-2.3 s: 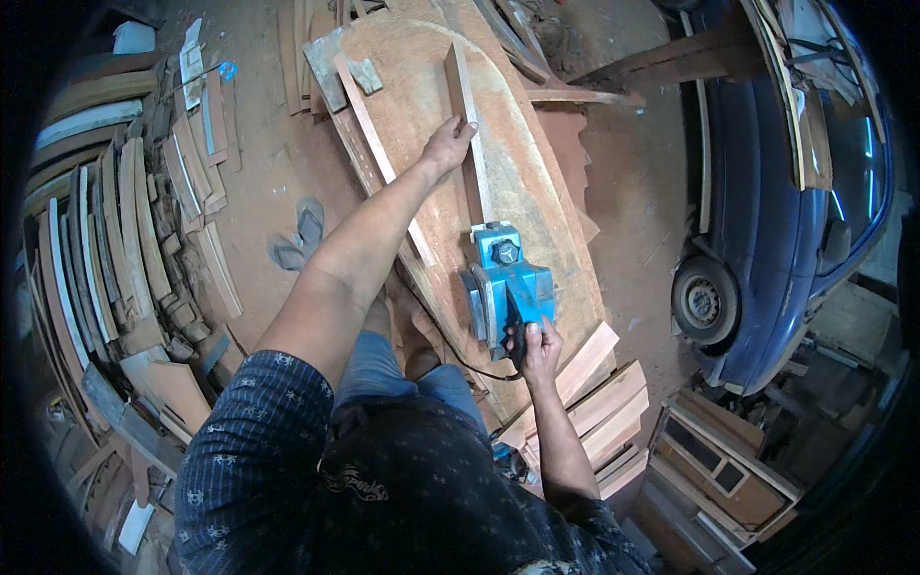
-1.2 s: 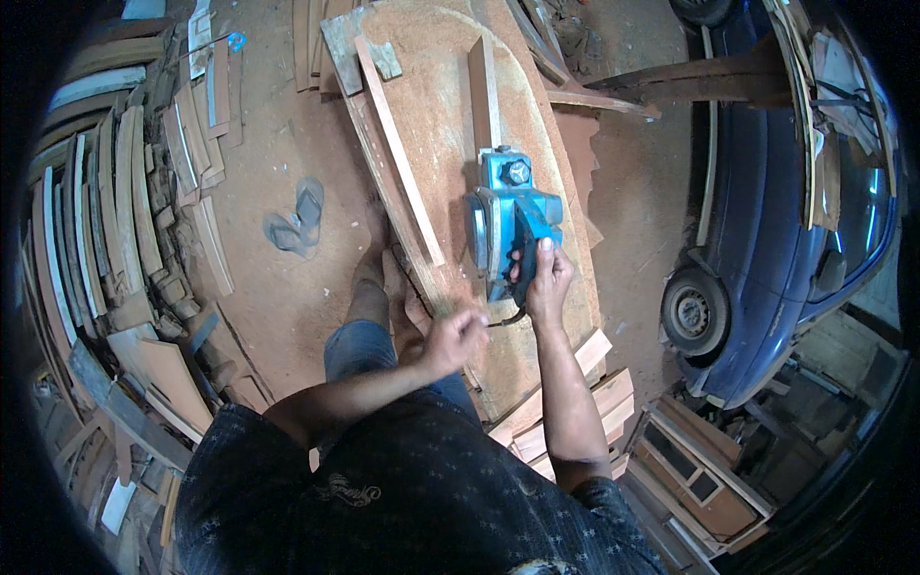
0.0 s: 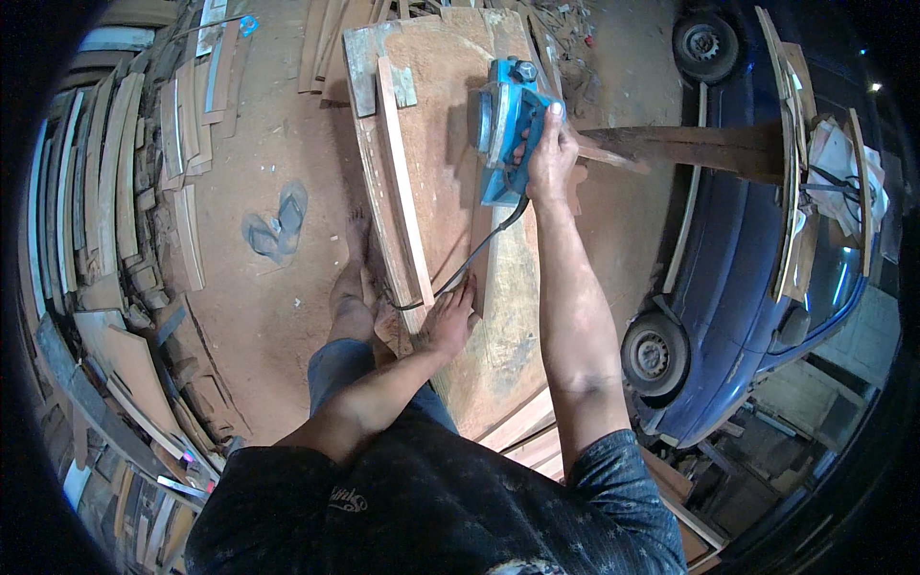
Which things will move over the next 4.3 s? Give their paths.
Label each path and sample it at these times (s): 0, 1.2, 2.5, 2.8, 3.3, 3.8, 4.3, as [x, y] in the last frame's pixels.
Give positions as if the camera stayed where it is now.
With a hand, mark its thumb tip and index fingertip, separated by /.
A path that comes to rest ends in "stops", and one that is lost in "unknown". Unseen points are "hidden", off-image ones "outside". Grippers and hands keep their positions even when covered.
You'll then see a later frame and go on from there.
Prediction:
blue electric hand planer: [512, 129] [510, 120] [498, 359] [517, 378] [527, 367] [501, 379] [501, 379]
flat reddish wooden plank: [487, 230] [485, 226] [490, 205] [491, 211] [489, 176] [476, 237] [418, 181]
left hand: [476, 318]/[468, 276] [474, 313]/[467, 277] [454, 299]/[463, 273] [426, 389]/[434, 366] [495, 263]/[476, 228] [469, 339]/[468, 309] [422, 244]/[404, 218]
right hand: [557, 105]/[528, 130] [553, 90]/[528, 112] [513, 381]/[502, 382] [537, 394]/[523, 400] [537, 369]/[558, 361] [484, 343]/[491, 324] [437, 291]/[451, 280]

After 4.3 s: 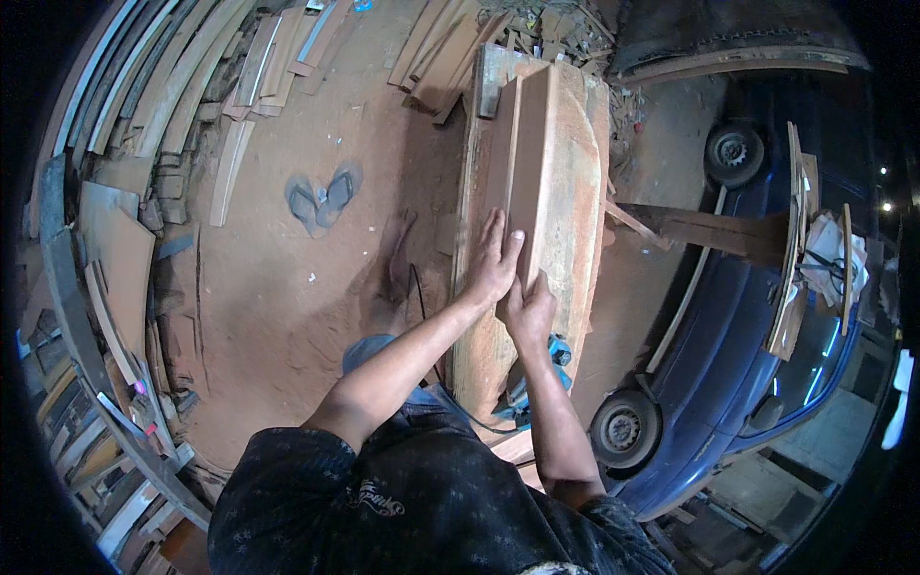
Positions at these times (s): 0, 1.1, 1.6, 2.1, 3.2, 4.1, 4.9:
flat reddish wooden plank: [533, 180] [529, 167] [529, 168] [530, 171] [527, 173] [520, 181] [544, 243]
right hand: [517, 277]/[530, 272] [510, 255]/[524, 261] [509, 256]/[527, 255] [495, 293]/[506, 291] [495, 295]/[506, 289] [439, 362]/[449, 360] [507, 292]/[516, 289]

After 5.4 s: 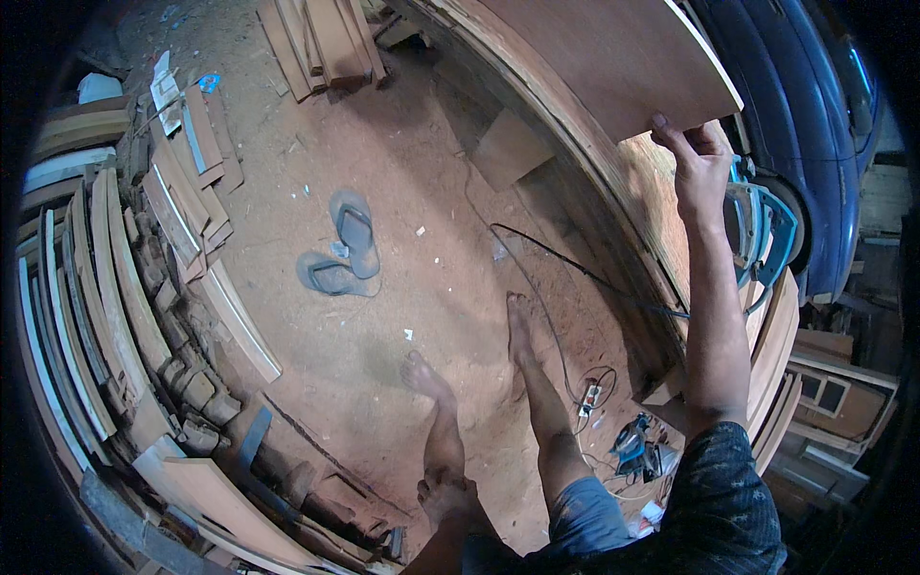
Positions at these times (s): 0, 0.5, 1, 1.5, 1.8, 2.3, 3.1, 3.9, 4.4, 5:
flat reddish wooden plank: [647, 50] [604, 33] [604, 33] outside outside hidden [845, 181] hidden [835, 78] [854, 85]
left hand: [467, 484]/[449, 475] [449, 480]/[435, 466] [296, 442]/[279, 431] [589, 6]/[520, 39] [637, 41]/[604, 40] [868, 172]/[823, 115] [875, 128]/[837, 160] unknown
right hand: [660, 122]/[663, 115] [659, 188]/[679, 162] [700, 382]/[696, 362] [752, 269]/[737, 262] [758, 244]/[740, 238] [867, 135]/[812, 89] [800, 188]/[803, 141] [883, 160]/[867, 129] unknown

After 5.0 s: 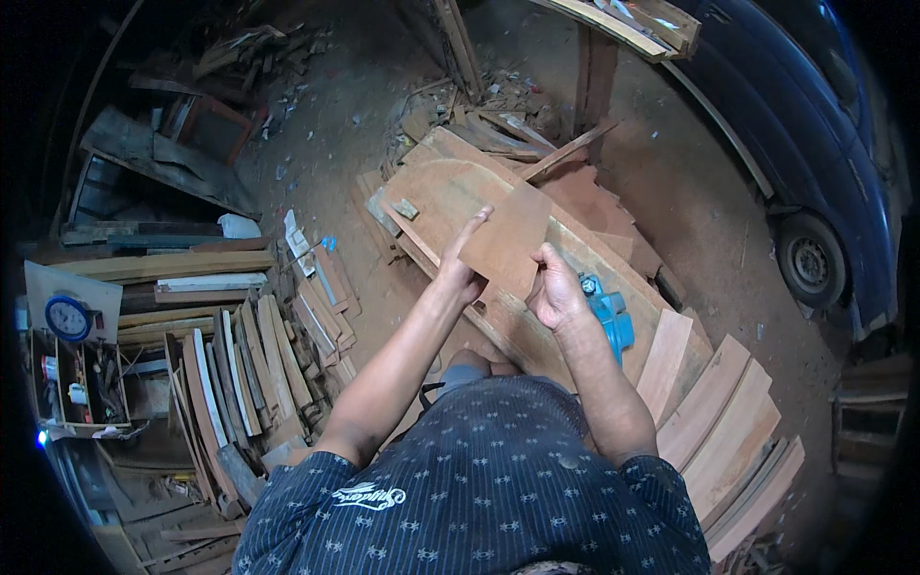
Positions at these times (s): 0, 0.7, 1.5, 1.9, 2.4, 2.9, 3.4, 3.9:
flat reddish wooden plank: [510, 240] [540, 227] [527, 219] [513, 218] [513, 228] [460, 240] [419, 229] [389, 209]
flat reddish wooden plank: [420, 241] [420, 241] [420, 241] [420, 241] [420, 241] [420, 241] [379, 233] [357, 232]
left hand: [480, 213]/[499, 213] [569, 239]/[545, 204] [558, 241]/[538, 208] [541, 247]/[509, 210] [525, 337]/[504, 293] [488, 341]/[461, 309] [493, 297]/[466, 270] [465, 251]/[432, 234]
right hand: [537, 245]/[515, 238] [567, 234]/[548, 239] [546, 239]/[530, 237] [538, 233]/[515, 234] [496, 256]/[504, 260] [467, 255]/[477, 246] [440, 246]/[441, 225] [400, 207]/[399, 195]

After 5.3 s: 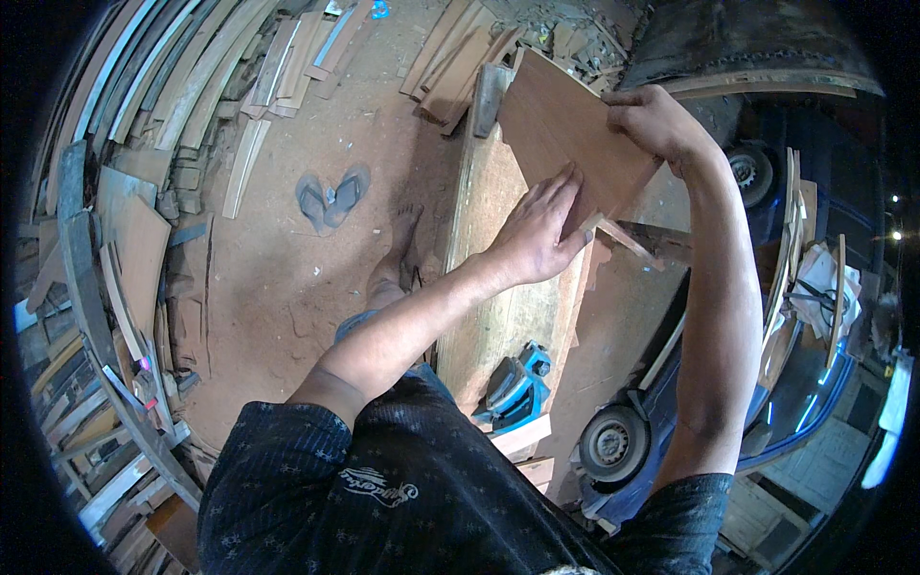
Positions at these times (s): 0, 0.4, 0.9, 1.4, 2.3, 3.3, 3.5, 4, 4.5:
flat reddish wooden plank: [581, 132] [580, 121] [564, 112] [560, 104] [552, 105] [568, 110] [571, 129] [552, 264] [552, 246]
flat reddish wooden plank: [538, 164] [544, 160] [544, 171] [540, 168] [539, 168] [550, 169] [520, 167] [503, 182] [501, 208]
left hand: [583, 233]/[569, 169] [580, 216]/[565, 152] [566, 203]/[553, 143] [567, 197]/[558, 141] [561, 199]/[547, 145] [575, 204]/[560, 146] [533, 266]/[535, 211] [490, 301]/[503, 271] [561, 271]/[547, 266]
right hand: [615, 125]/[603, 102] [604, 96]/[607, 99] [582, 72]/[579, 79] [583, 66]/[575, 75] [575, 68]/[568, 73] [582, 75]/[593, 77] [606, 135]/[601, 135] [541, 308]/[510, 311] [509, 313]/[516, 308]

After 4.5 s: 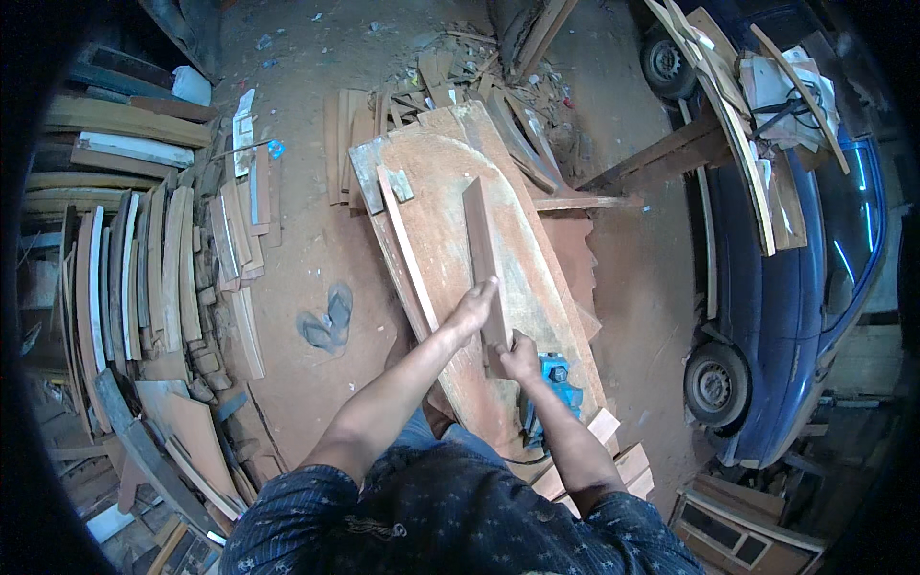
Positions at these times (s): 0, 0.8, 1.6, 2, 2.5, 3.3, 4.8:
blue electric hand planer: [553, 395] [553, 395] [548, 399] [555, 406] [527, 392] [524, 353] [526, 369]
flat reddish wooden plank: [487, 266] [490, 245] [487, 263] [488, 263] [489, 263] [489, 245] [490, 257]
left hand: [504, 284]/[498, 284] outside/[653, 538] [479, 228]/[462, 204] [490, 200]/[478, 202] [494, 207]/[483, 201] [497, 210]/[476, 199] [492, 204]/[479, 197]
right hand: [495, 344]/[503, 335] [499, 325]/[511, 313] [552, 421]/[553, 419] [581, 423]/[559, 429] [547, 422]/[538, 416] [542, 373]/[533, 377] [544, 392]/[534, 391]

